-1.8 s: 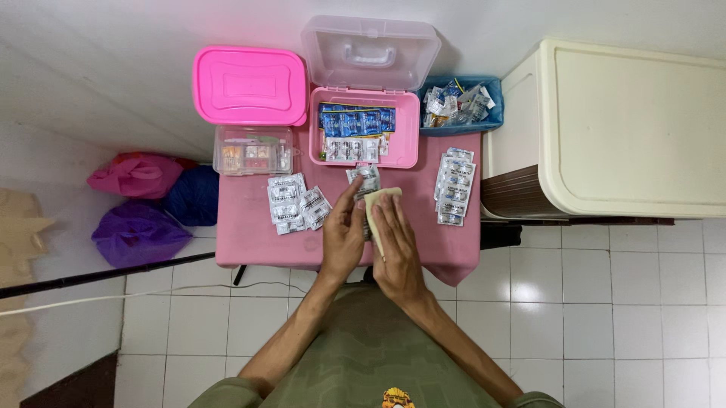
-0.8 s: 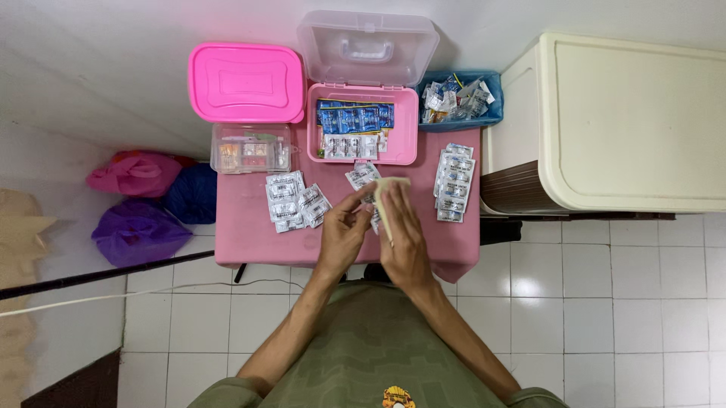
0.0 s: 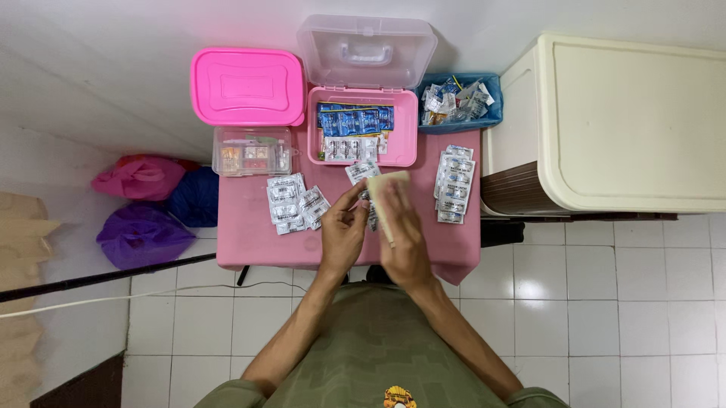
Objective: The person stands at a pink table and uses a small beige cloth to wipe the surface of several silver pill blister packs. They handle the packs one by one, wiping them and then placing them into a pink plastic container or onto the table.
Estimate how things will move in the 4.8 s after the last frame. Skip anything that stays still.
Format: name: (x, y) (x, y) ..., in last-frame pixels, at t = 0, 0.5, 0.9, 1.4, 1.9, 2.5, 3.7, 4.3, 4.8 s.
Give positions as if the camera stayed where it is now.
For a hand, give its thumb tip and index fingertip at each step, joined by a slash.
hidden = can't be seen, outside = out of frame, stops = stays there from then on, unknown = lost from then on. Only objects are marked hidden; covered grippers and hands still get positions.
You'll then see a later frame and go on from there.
small beige cloth: (387, 197) (394, 196) (402, 196) (399, 195) (397, 197) (382, 201) (389, 200) (378, 205) (380, 198)
long silver blister pack: (370, 193) (375, 202) (374, 206) (374, 210) (371, 211) (367, 213) (368, 187) (366, 195) (365, 206)
left hand: (368, 204)/(365, 182) (371, 214)/(367, 180) (368, 220)/(363, 184) (369, 221)/(367, 186) (364, 207)/(362, 188) (359, 197)/(366, 187) (378, 211)/(360, 168) (364, 200)/(365, 186) (373, 209)/(365, 178)
right hand: (386, 224)/(386, 192) (391, 218)/(393, 188) (405, 208)/(411, 179) (400, 201)/(401, 175) (396, 208)/(400, 181) (376, 230)/(372, 199) (389, 214)/(390, 186) (380, 226)/(377, 196) (376, 225)/(376, 193)

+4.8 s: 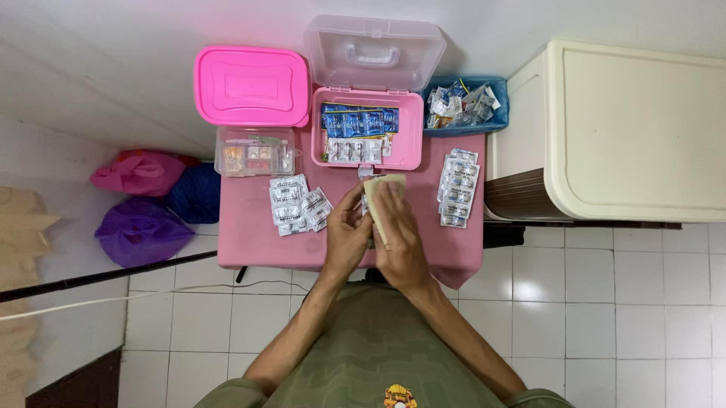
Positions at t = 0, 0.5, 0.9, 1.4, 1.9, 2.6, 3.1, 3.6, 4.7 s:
small beige cloth: (383, 199) (399, 192) (399, 192) (376, 220) (384, 210) (387, 204) (394, 197) (409, 202) (409, 197)
long silver blister pack: (368, 207) (373, 216) (381, 215) (364, 193) (369, 188) (369, 187) (374, 195) (372, 195) (380, 208)
left hand: (376, 210)/(368, 179) (371, 215)/(362, 183) (378, 215)/(377, 190) (358, 195)/(356, 179) (365, 200)/(360, 176) (370, 209)/(364, 182) (376, 212)/(373, 186) (368, 205)/(370, 182) (379, 204)/(365, 184)
right hand: (378, 227)/(379, 195) (403, 204)/(408, 175) (396, 203)/(403, 171) (379, 247)/(373, 218) (383, 238)/(380, 208) (381, 234)/(383, 203) (394, 217)/(395, 186) (414, 216)/(422, 186) (416, 206)/(420, 181)

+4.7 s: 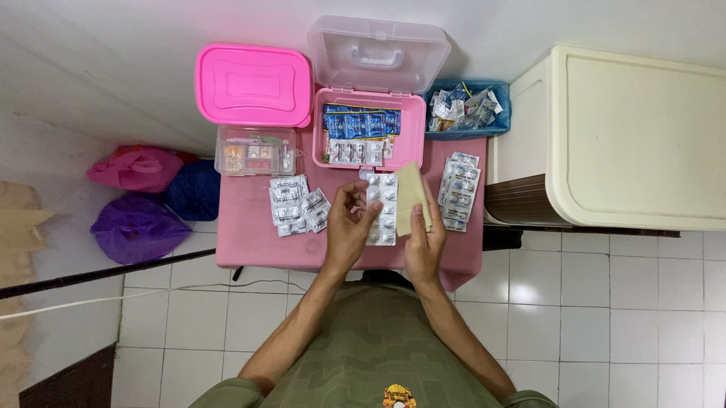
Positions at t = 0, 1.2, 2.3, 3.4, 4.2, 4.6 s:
small beige cloth: (411, 198) (373, 214) (400, 205) (386, 215) (393, 177) (403, 177)
long silver blister pack: (381, 209) (361, 194) (365, 194) (371, 186) (375, 201) (381, 207)
left hand: (381, 204)/(367, 184) (352, 190)/(351, 171) (357, 195)/(356, 174) (366, 184)/(363, 162) (372, 195)/(362, 156) (375, 201)/(362, 159)
right hand: (418, 208)/(422, 182) (369, 240)/(366, 211) (403, 222)/(407, 192) (388, 233)/(382, 207) (396, 187)/(392, 160) (408, 186)/(410, 155)

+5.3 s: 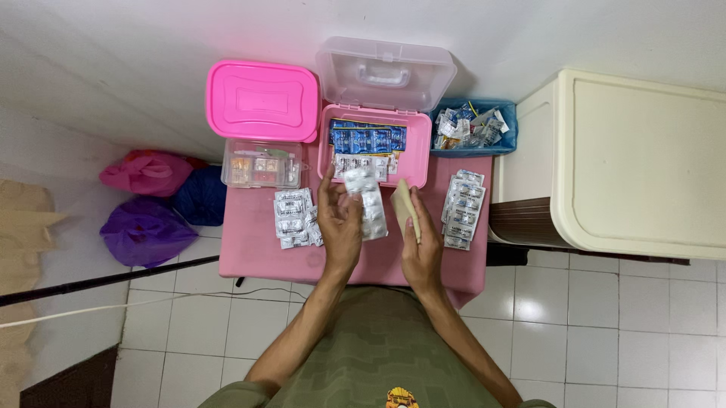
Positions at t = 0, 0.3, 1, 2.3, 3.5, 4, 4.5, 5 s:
small beige cloth: (405, 210) (380, 210) (404, 203) (397, 214) (382, 208) (391, 217) (392, 211) (392, 211)
long silver blister pack: (366, 204) (361, 198) (375, 209) (386, 217) (372, 224) (369, 241) (366, 238) (371, 213)
left hand: (357, 198)/(335, 168) (361, 192)/(369, 186) (375, 214)/(374, 193) (382, 221)/(377, 182) (373, 232)/(368, 193) (369, 228)/(367, 211) (362, 221)/(363, 206) (362, 197)/(366, 187)
right hand: (409, 223)/(414, 193) (381, 231)/(373, 207) (404, 227)/(400, 200) (396, 239)/(390, 215) (388, 226)/(384, 194) (392, 212)/(395, 196) (394, 222)/(401, 199) (378, 218)/(373, 208)

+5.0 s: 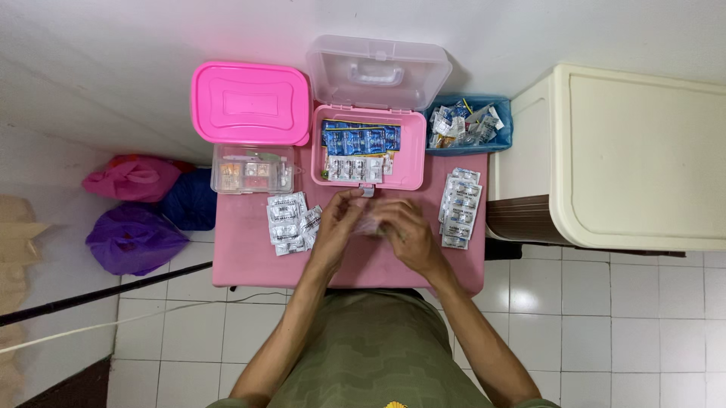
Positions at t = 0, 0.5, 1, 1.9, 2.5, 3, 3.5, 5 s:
long silver blister pack: (368, 220) (364, 189) (356, 162) (351, 165) stops
left hand: (359, 205)/(362, 194) (343, 184)/(347, 186) (339, 168)/(339, 156) (365, 197)/(358, 177) (344, 197)/(342, 184) (288, 230)/(267, 214) (300, 230)/(277, 212) (308, 234)/(280, 213)
right hand: (376, 226)/(371, 216) (376, 196)/(373, 176) (372, 161)/(371, 149) (354, 158)/(352, 148) (370, 174)/(369, 159) (329, 235)/(324, 210) (319, 248)/(312, 210) (312, 210)/(319, 203)

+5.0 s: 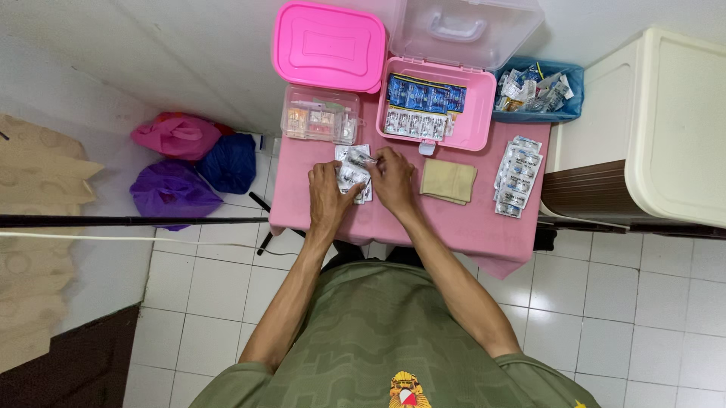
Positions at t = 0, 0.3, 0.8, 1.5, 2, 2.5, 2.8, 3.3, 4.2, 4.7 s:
short silver blister pack: (356, 170) (393, 173) (395, 179) (389, 182) (376, 183) stops
silver blister pack with blue marks: (517, 181) (517, 181) (517, 181) (517, 181) (517, 181) (508, 186) (497, 189) (507, 192) (463, 173) (465, 184)
left hand: (362, 187)/(338, 163) (369, 187)/(337, 153) (367, 186)/(348, 147) (374, 174)/(349, 145) (482, 203)/(477, 188) (500, 199)/(494, 182) (489, 203)/(479, 178) (487, 187)/(480, 175) (455, 183)/(452, 179) (452, 194)/(450, 190)
right hand: (367, 165)/(375, 159) (409, 162)/(409, 157) (397, 176)/(402, 159) (389, 206)/(393, 169) (520, 190)/(531, 179) (507, 188)/(521, 175) (494, 192)/(505, 178) (511, 191)/(517, 179) (493, 183)/(509, 162) (466, 190)/(467, 183)

